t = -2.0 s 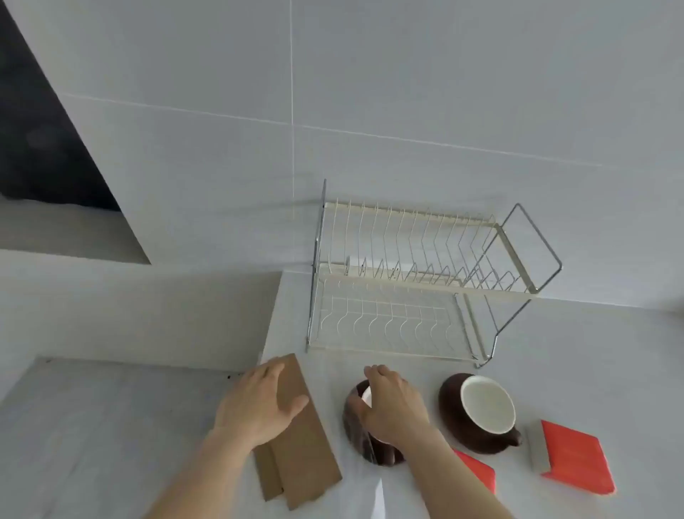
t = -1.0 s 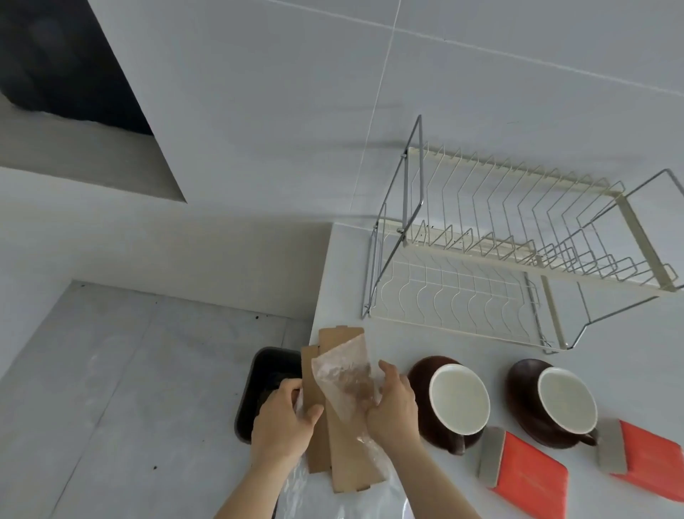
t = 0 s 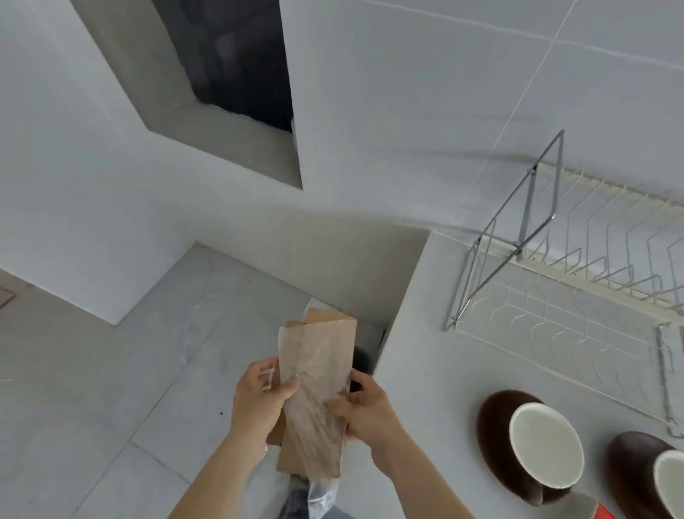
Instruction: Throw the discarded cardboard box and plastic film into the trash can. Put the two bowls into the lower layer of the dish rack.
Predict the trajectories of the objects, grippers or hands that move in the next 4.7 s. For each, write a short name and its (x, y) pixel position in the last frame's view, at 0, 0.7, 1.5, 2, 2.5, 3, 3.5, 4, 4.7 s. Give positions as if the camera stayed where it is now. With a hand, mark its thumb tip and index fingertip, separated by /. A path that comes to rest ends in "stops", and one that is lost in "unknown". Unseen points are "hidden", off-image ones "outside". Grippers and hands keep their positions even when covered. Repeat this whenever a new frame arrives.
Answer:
brown cardboard with clear plastic film: (316, 391) (310, 407) (335, 408) (329, 389) (329, 389) (329, 389) hidden hidden hidden
left hand: (299, 381)/(282, 365) (286, 380)/(279, 366) (312, 379)/(310, 378) (312, 371)/(308, 365) (291, 343)/(291, 327) (314, 312)/(319, 289) (437, 335)/(443, 302) (520, 401)/(509, 362) (524, 424)/(500, 434)
right hand: (327, 405)/(340, 375) (311, 397)/(321, 390) (330, 387)/(341, 387) (328, 373)/(337, 365) (315, 348)/(329, 326) (347, 326)/(360, 300) (495, 367)/(514, 337) (605, 440)/(620, 422) (576, 458)/(594, 480)

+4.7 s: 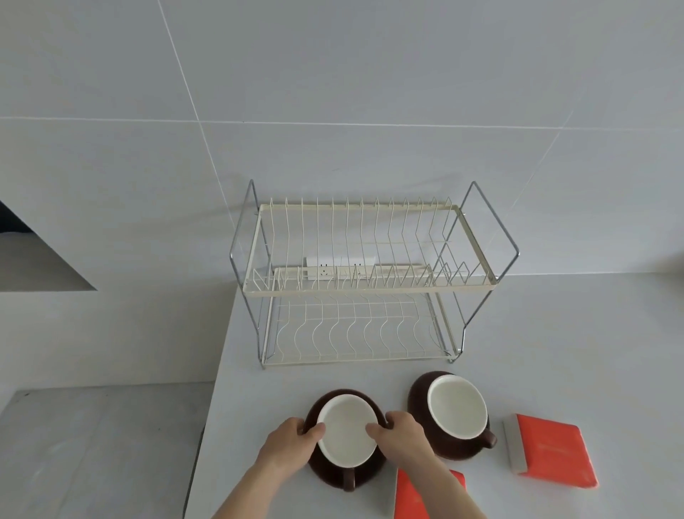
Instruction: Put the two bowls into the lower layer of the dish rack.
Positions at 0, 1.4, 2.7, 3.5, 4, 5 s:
brown and white cup-shaped bowl with saucer: (346, 436) (323, 325) (318, 300) stops
left hand: (323, 424)/(311, 444) (295, 309)/(292, 332) (293, 296)/(290, 309) (318, 376)/(306, 341) (397, 387)/(381, 344) (438, 413)/(424, 426)
right hand: (370, 428)/(383, 439) (344, 312)/(350, 325) (344, 293)/(353, 310) (372, 378)/(384, 350) (448, 396)/(455, 365) (483, 405)/(482, 412)

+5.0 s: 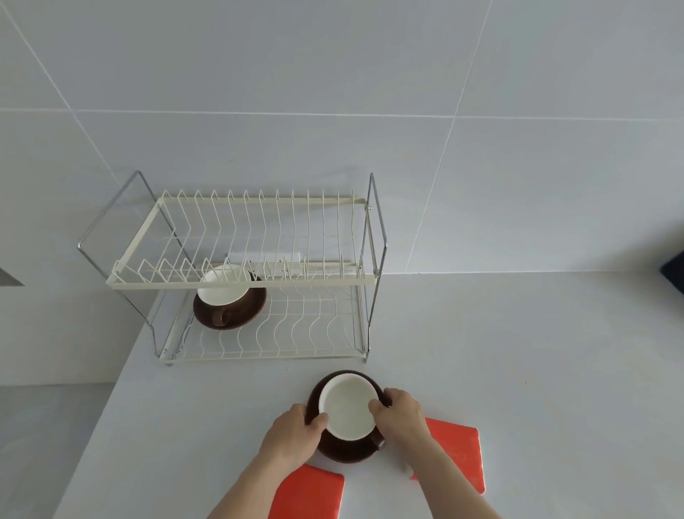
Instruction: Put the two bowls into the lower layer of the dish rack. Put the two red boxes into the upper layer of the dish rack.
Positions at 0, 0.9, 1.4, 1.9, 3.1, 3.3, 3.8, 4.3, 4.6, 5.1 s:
brown and white cup-shaped bowl with saucer: (347, 412) (318, 377) (302, 327) (308, 306) (313, 289) (311, 287) (308, 292) stops
left hand: (323, 413)/(313, 426) (292, 374)/(287, 392) (278, 317)/(269, 330) (284, 296)/(285, 304) (291, 287)/(282, 288) (289, 293)/(284, 281) (286, 321)/(278, 285) (278, 348)/(269, 307) (274, 382)/(264, 337) (264, 468)/(255, 414)
right hand: (375, 405)/(375, 413) (347, 373)/(354, 384) (330, 326)/(336, 340) (334, 303)/(332, 315) (333, 287)/(338, 291) (329, 294)/(336, 282) (313, 323)/(325, 295) (318, 354)/(334, 316) (325, 386)/(341, 347) (341, 478)/(356, 443)

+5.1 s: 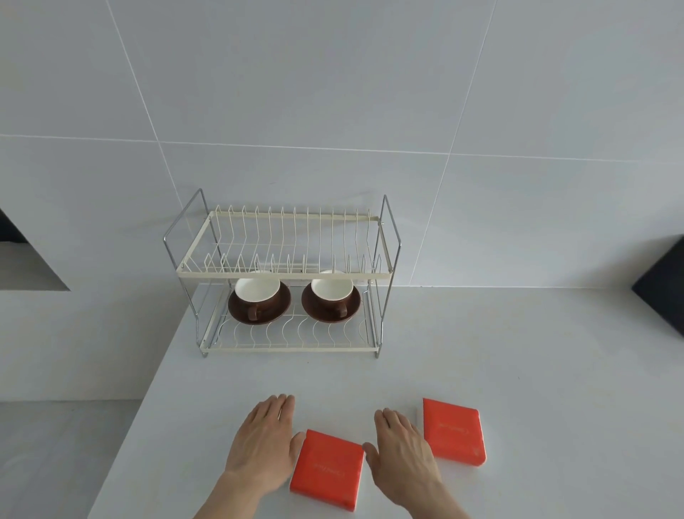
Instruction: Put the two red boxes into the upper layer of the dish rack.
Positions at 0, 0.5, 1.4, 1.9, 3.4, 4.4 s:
red box with white sides: (327, 469) (329, 470) (315, 293) (270, 219) (249, 240) (249, 240)
left hand: (302, 424)/(289, 388) (316, 459)/(298, 447) (292, 280)/(285, 292) (244, 193)/(240, 212) (240, 224)/(227, 211) (303, 242)/(289, 210)
right hand: (364, 440)/(375, 416) (360, 453)/(374, 451) (339, 275)/(337, 285) (293, 195)/(294, 216) (275, 230)/(292, 226) (335, 247)/(353, 226)

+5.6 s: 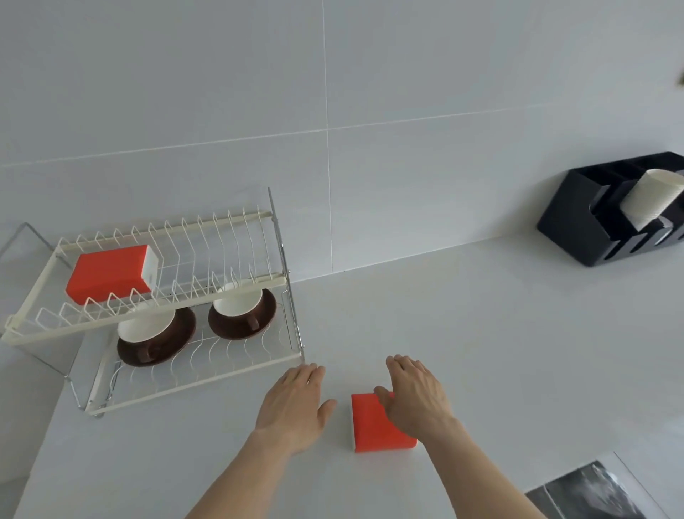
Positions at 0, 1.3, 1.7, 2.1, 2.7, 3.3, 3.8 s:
red box with white sides: (379, 423) (360, 370) (320, 265) (285, 201) (191, 207) (198, 242) (201, 246)
left hand: (333, 393)/(323, 358) (348, 368)/(333, 365) (306, 255)/(295, 264) (263, 194)/(258, 195) (177, 204)/(171, 206) (190, 248)/(179, 244) (193, 252)/(183, 248)
right hand: (377, 381)/(387, 356) (374, 360)/(381, 367) (341, 243)/(354, 256) (319, 177)/(329, 194) (223, 190)/(243, 216) (225, 237)/(239, 243) (224, 242)/(241, 248)

